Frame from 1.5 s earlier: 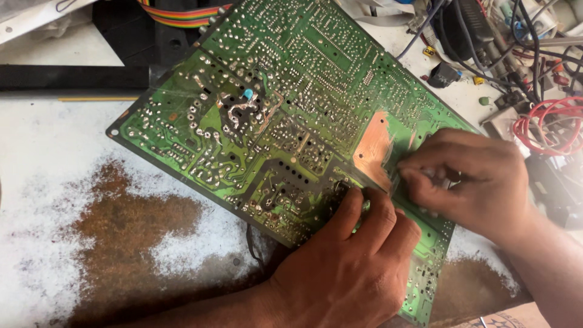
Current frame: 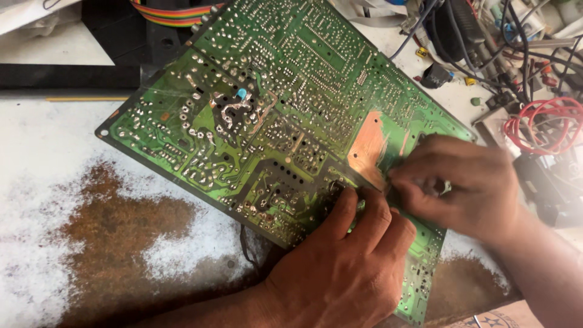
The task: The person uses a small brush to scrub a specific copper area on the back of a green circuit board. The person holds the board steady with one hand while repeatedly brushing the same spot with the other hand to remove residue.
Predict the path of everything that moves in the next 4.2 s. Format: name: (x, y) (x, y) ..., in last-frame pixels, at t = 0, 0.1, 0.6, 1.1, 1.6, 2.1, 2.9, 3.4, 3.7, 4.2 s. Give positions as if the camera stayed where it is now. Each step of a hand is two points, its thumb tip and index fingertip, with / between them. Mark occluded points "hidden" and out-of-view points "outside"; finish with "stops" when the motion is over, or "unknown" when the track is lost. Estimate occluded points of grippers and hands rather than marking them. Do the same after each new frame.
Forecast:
small thin metal scraping tool: (392, 179) (403, 154) (419, 159) (412, 174) (395, 169) (412, 166) (427, 139) (428, 159) (415, 176) (407, 164)
left hand: (395, 277)/(373, 237) (393, 277)/(374, 239) (391, 278)/(369, 242) (393, 278)/(373, 237) (394, 278)/(374, 236) (390, 278)/(371, 237) (394, 217)/(385, 212) (386, 236)/(388, 233) unknown
right hand: (401, 184)/(400, 178) (411, 154)/(410, 150) (410, 159)/(408, 154) (404, 179)/(403, 172) (405, 177)/(402, 170) (411, 171)/(404, 161) (439, 147)/(437, 134) (429, 172)/(427, 158) (414, 182)/(422, 175) (419, 175)/(430, 173)

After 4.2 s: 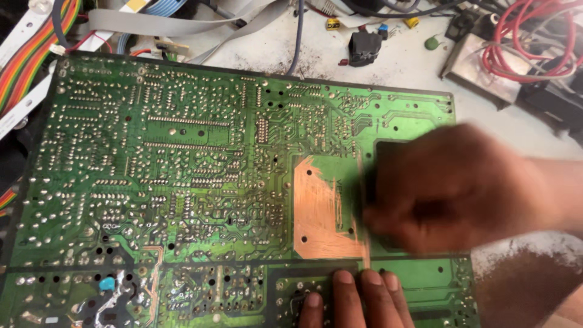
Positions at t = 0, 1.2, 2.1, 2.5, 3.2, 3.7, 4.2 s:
small thin metal scraping tool: (366, 213) (364, 208) (368, 202) (368, 200) (367, 186) (370, 204) (371, 229)
left hand: (389, 276)/(388, 276) (382, 279)/(379, 274) (385, 279)/(378, 278) (385, 276)/(378, 278) (385, 277)/(379, 275) (388, 271)/(368, 280) (386, 270)/(370, 279)
right hand: (387, 223)/(399, 213) (393, 223)/(390, 214) (390, 220)/(390, 211) (389, 216)/(389, 209) (388, 202)/(387, 202) (391, 224)/(395, 218) (390, 239)/(406, 233)

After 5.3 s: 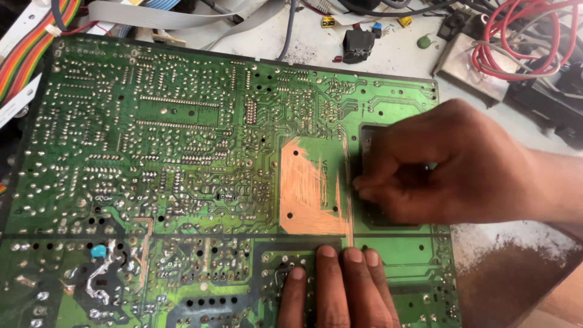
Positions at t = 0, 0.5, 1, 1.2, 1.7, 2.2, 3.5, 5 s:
small thin metal scraping tool: (356, 190) (359, 186) (359, 183) (355, 200) (354, 190) (353, 215) (359, 201) (356, 177)
left hand: (371, 251)/(355, 257) (369, 254)/(363, 255) (366, 255)/(363, 255) (367, 253)/(363, 255) (370, 253)/(363, 255) (371, 251)/(365, 254) (369, 254)/(368, 252) outside/(348, 290)
right hand: (382, 209)/(379, 205) (381, 206)/(377, 201) (378, 208)/(385, 207) (377, 215)/(384, 206) (370, 196)/(360, 182) (376, 216)/(365, 202) (373, 203)/(360, 191) (364, 183)/(365, 174)

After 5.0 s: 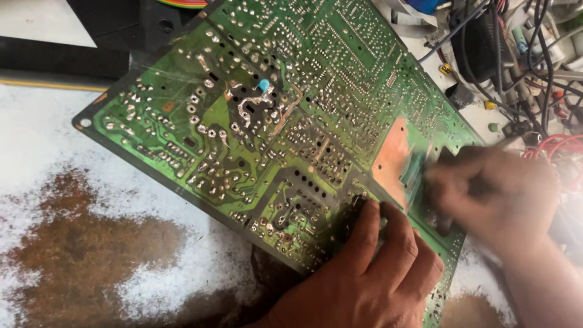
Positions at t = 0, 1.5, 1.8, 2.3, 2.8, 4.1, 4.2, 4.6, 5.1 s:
small thin metal scraping tool: (428, 177) (420, 182) (416, 184) (410, 199) (409, 202) (424, 179) (419, 190) (436, 179) (441, 180)
right hand: (433, 184)/(436, 178) (429, 198)/(432, 187) (427, 197)/(429, 192) (423, 206)/(430, 196) (428, 209)/(427, 200) (432, 197)/(435, 189) (429, 202)/(433, 198) (432, 193)/(436, 185) (431, 190)/(432, 183)

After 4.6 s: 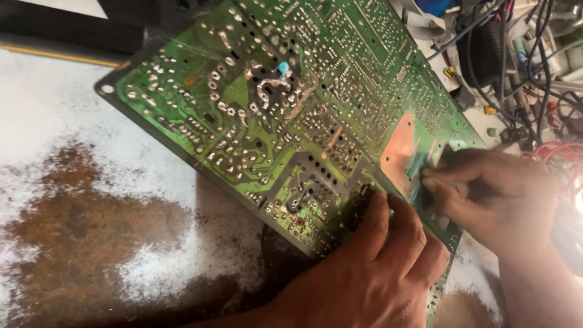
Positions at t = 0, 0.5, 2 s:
small thin metal scraping tool: (437, 178) (442, 178) (446, 164)
left hand: (417, 295)/(397, 241) (413, 294)/(395, 242) (419, 306)/(397, 253)
right hand: (433, 191)/(437, 184) (432, 187)/(434, 181) (440, 179)/(438, 175)

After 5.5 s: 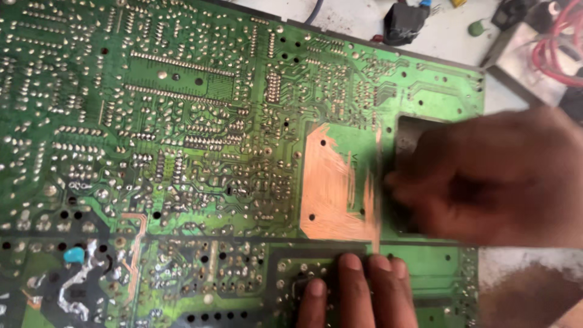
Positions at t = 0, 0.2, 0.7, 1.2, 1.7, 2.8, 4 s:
small thin metal scraping tool: (389, 183) (394, 175) (390, 206) (394, 207) (386, 230) (385, 206) (535, 62)
right hand: (409, 203)/(415, 201) (409, 208)/(415, 204) (417, 221)/(409, 205) (411, 223)/(411, 216) (408, 227)/(414, 219) (413, 226)/(414, 213) (545, 81)/(527, 68)

